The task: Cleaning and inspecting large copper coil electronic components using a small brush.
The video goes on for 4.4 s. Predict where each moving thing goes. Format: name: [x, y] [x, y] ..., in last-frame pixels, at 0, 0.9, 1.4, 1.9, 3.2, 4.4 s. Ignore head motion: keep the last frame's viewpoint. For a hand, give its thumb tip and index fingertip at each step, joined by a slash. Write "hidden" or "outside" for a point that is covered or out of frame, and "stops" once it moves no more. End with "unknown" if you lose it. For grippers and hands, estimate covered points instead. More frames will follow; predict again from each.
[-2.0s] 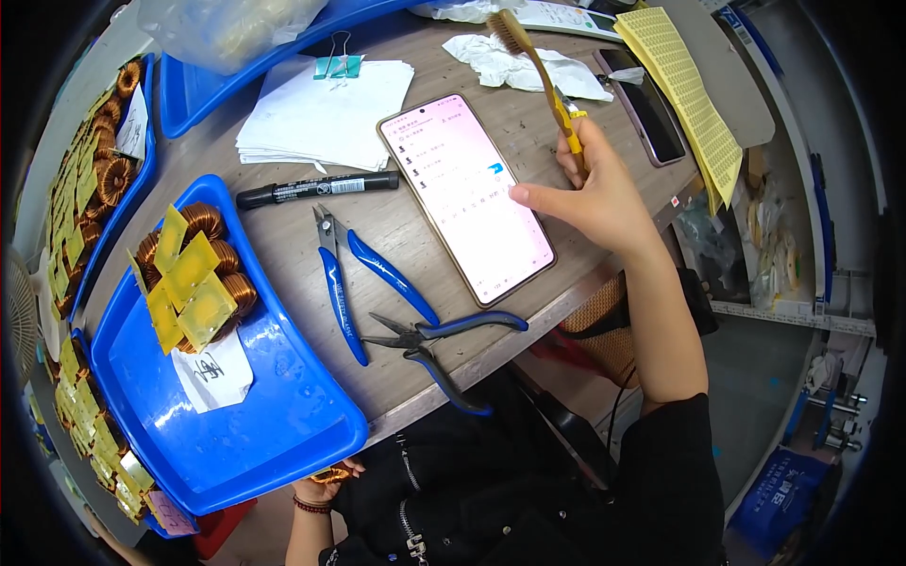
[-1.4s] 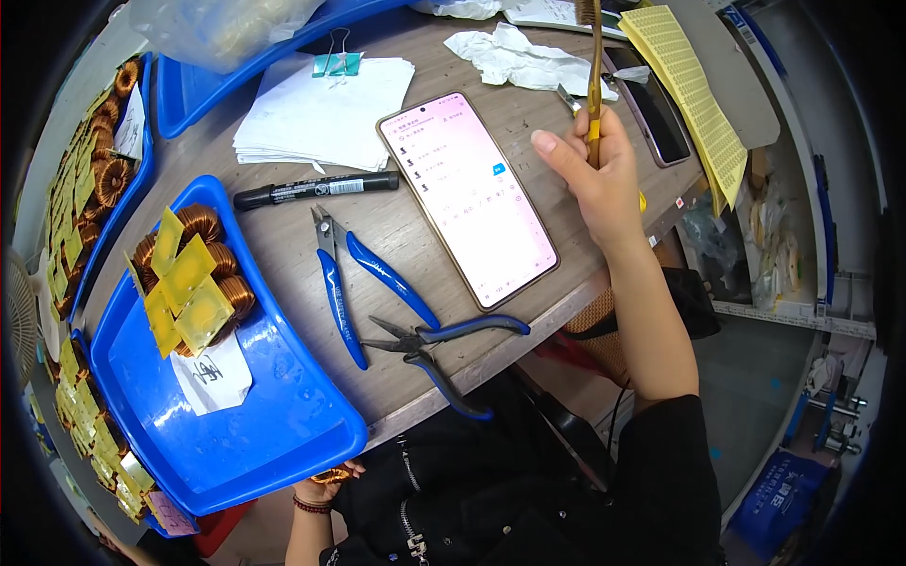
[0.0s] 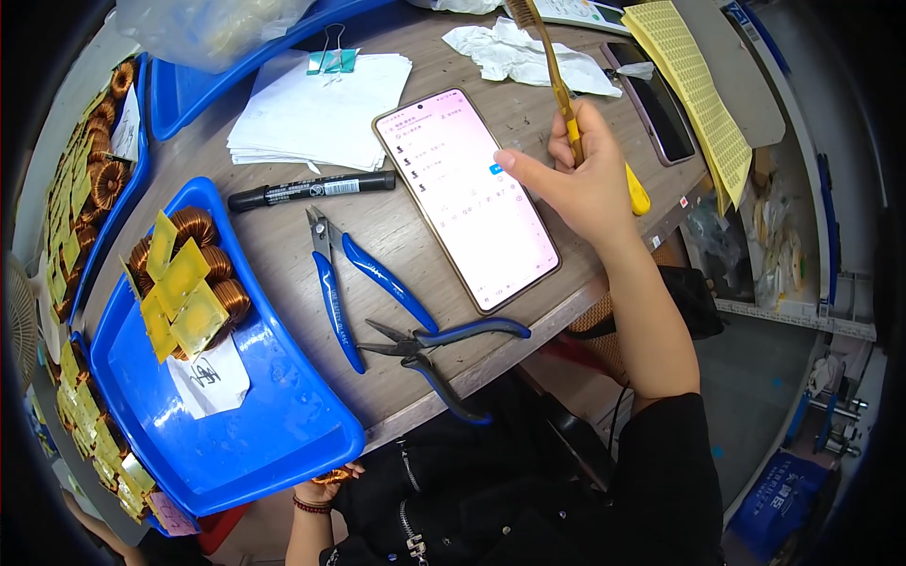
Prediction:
small yellow-handled brush: [562, 96] [563, 95] [563, 94] [522, 94] [582, 95] [559, 96]
right hand: [501, 159]/[553, 135] [501, 156]/[554, 137] [501, 157]/[554, 136] [486, 177]/[536, 137] [526, 171]/[567, 144] [503, 155]/[550, 137]

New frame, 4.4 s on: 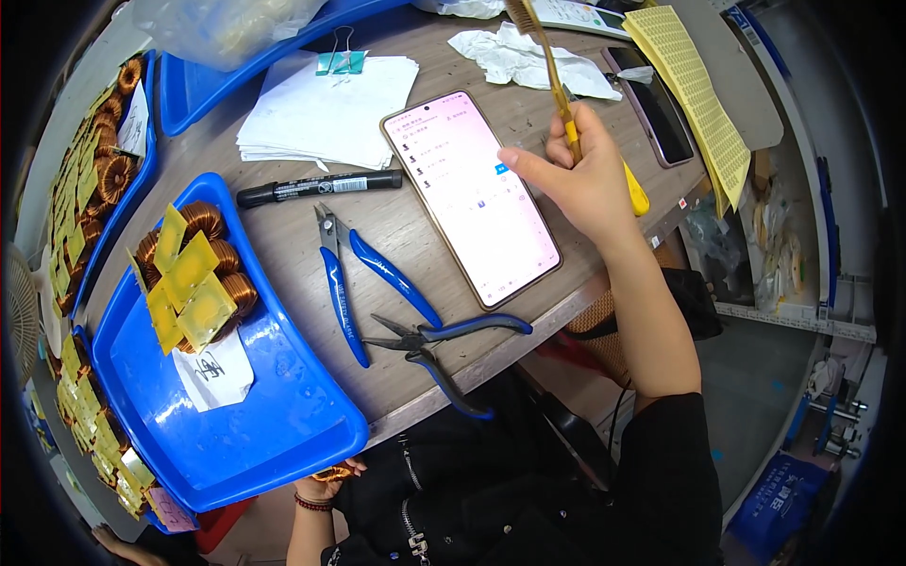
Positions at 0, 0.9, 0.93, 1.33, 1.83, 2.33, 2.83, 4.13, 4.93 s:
small yellow-handled brush: [561, 99] [590, 92] [590, 92] [593, 92] [594, 94] [566, 96] [563, 91] [377, 451] [388, 406]
copper coil with yellow base: [334, 473] [334, 473] [334, 473] [335, 471] [343, 465] [343, 462] [336, 459] [287, 560] [299, 560]
left hand: [274, 447]/[339, 447] [275, 451]/[339, 444] [275, 452]/[339, 444] [279, 452]/[339, 436] [336, 478]/[341, 441] [341, 476]/[347, 445] [340, 472]/[347, 442] outside/[237, 525] outside/[277, 552]
right hand: [507, 156]/[551, 139] [538, 130]/[571, 133] [539, 130]/[571, 133] [544, 128]/[573, 134] [543, 130]/[576, 134] [509, 148]/[554, 136] [507, 153]/[555, 136] [320, 551]/[364, 540] [356, 530]/[360, 494]

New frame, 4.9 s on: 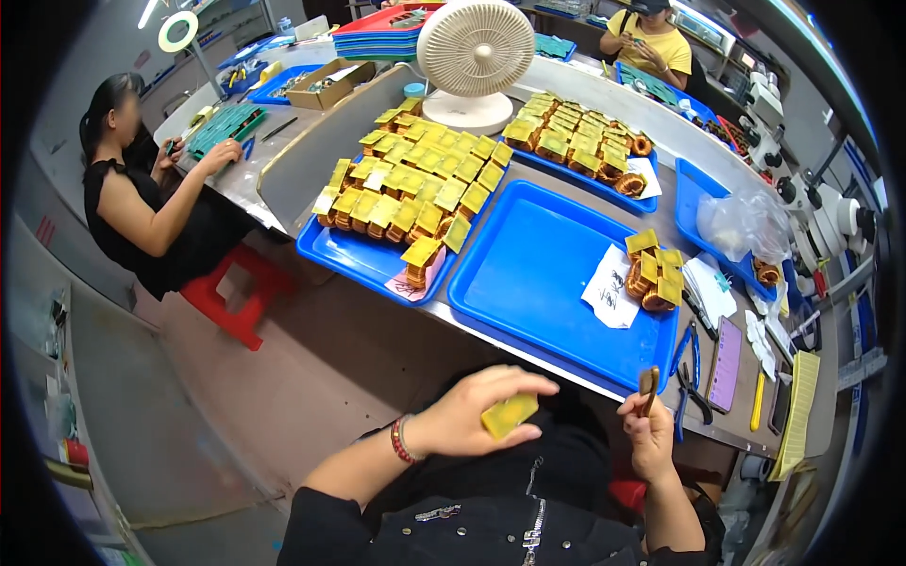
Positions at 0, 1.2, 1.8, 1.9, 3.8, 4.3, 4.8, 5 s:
small yellow-handled brush: [647, 400] [732, 391] [732, 391] [732, 391] [732, 391] [767, 375] [651, 396] [628, 428]
copper coil with yellow base: [510, 415] [528, 302] [528, 302] [528, 302] [528, 302] [513, 293] [571, 411] [580, 412]
left hand: [538, 433]/[553, 387] [606, 556]/[760, 343] unknown
right hand: [633, 417]/[623, 414] [770, 522]/[777, 496] unknown

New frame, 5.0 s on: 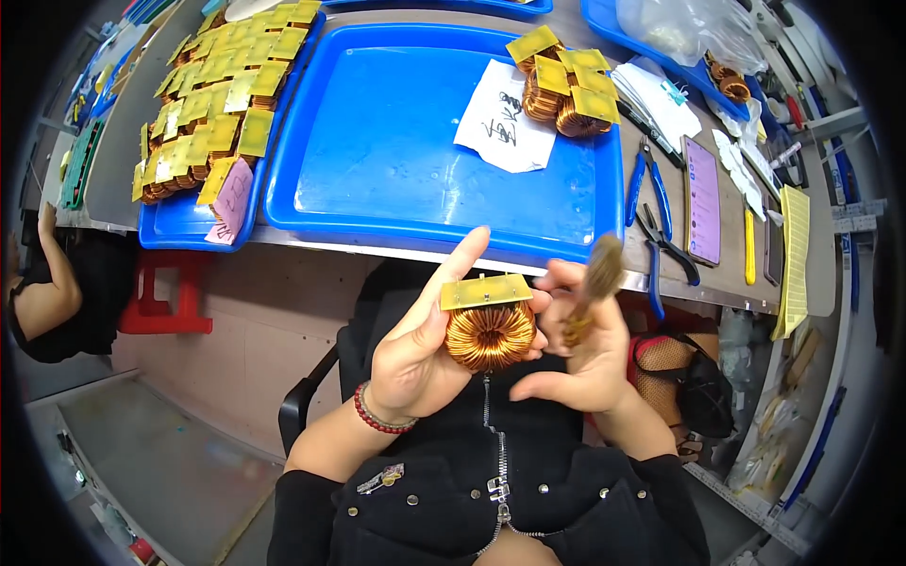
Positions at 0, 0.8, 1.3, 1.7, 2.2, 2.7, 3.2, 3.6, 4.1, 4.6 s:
small yellow-handled brush: [583, 311] [605, 293] [608, 251] [608, 306] [647, 245] [633, 264] [591, 240] [640, 229] [631, 202] [578, 124]
copper coil with yellow base: [488, 325] [466, 310] [461, 300] [466, 297] [470, 296] [474, 284] [452, 310] [153, 278] [204, 196] [206, 192]
left hand: [440, 308]/[483, 234] [415, 279]/[480, 242] [404, 264]/[476, 231] [507, 335]/[408, 210] [515, 318]/[415, 196] [484, 298]/[445, 246] [391, 384]/[435, 226] [179, 298]/[155, 227] [217, 234]/[201, 173] [204, 239]/[153, 186]
right hand: [517, 395]/[554, 262] [550, 336]/[587, 267] [613, 267]/[618, 246] [612, 310]/[617, 288] [649, 273]/[655, 249] [637, 279]/[646, 255] [603, 276]/[596, 253] [643, 258]/[640, 234] [630, 227]/[639, 192] [581, 143]/[610, 113]

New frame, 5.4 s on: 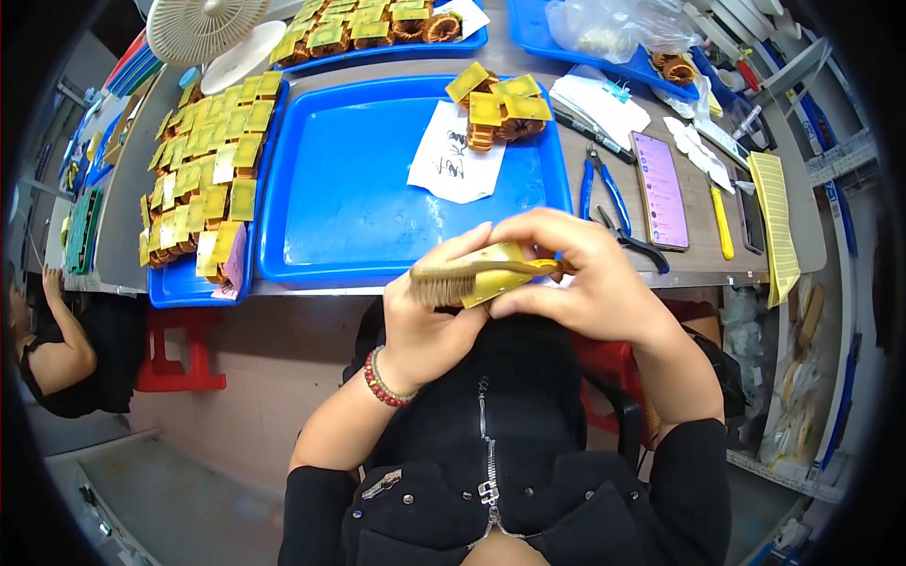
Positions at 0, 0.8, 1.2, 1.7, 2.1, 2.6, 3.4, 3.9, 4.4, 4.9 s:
small yellow-handled brush: [512, 266] [564, 342] [523, 387] [558, 351] [580, 252] [546, 319] [698, 154] [701, 159] [712, 185] [714, 189]
copper coil with yellow base: [495, 275] [478, 327] [480, 308] [456, 325] [451, 310] [389, 303] [390, 361] [406, 360] [401, 350] [400, 390]
left hand: [496, 290]/[480, 238] [505, 344]/[428, 246] [499, 348]/[458, 258] [393, 294]/[469, 260] [396, 289]/[460, 252] [353, 280]/[401, 236] [376, 315]/[429, 330] [398, 311]/[446, 340] [404, 305]/[444, 329] [378, 359]/[418, 376]
right hand: [511, 295]/[509, 234] [508, 386]/[525, 266] [487, 353]/[512, 300] [504, 362]/[555, 272] [574, 290]/[573, 270] [567, 321]/[574, 304] [674, 168]/[685, 158] [676, 167]/[686, 165] [696, 190]/[696, 191] [697, 190]/[697, 190]

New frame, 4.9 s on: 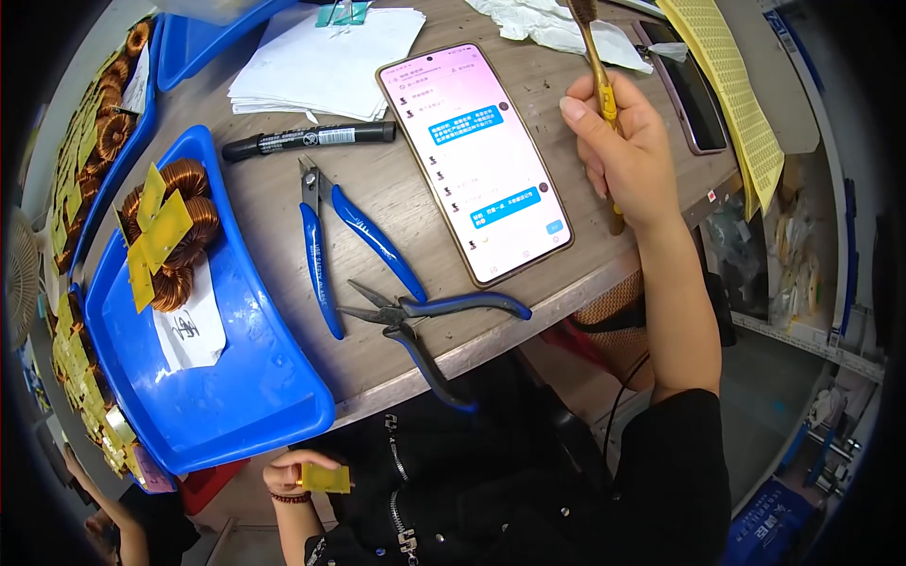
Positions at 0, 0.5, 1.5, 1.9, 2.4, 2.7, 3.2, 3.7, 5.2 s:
small yellow-handled brush: [603, 85] [610, 85] [605, 78] [605, 77] [605, 74] [605, 73] [611, 79] [638, 119] [301, 458]
copper coil with yellow base: [324, 477] [321, 447] [321, 447] [322, 449] [322, 446] [323, 448] [326, 443] [334, 474] [255, 509]
left hand: [285, 473]/[328, 465] [287, 441]/[318, 410] [292, 443]/[322, 415] [296, 439]/[328, 413] [297, 436]/[330, 412] [298, 434]/[332, 411] [302, 441]/[336, 419] [310, 494]/[331, 457] [230, 531]/[212, 454]
right hand: [567, 101]/[570, 96] [569, 99]/[568, 96] [591, 85]/[569, 93] [593, 85]/[571, 91] [594, 86]/[569, 90] [600, 85]/[571, 91] [604, 82]/[575, 86] [600, 143]/[599, 115] [336, 474]/[313, 461]

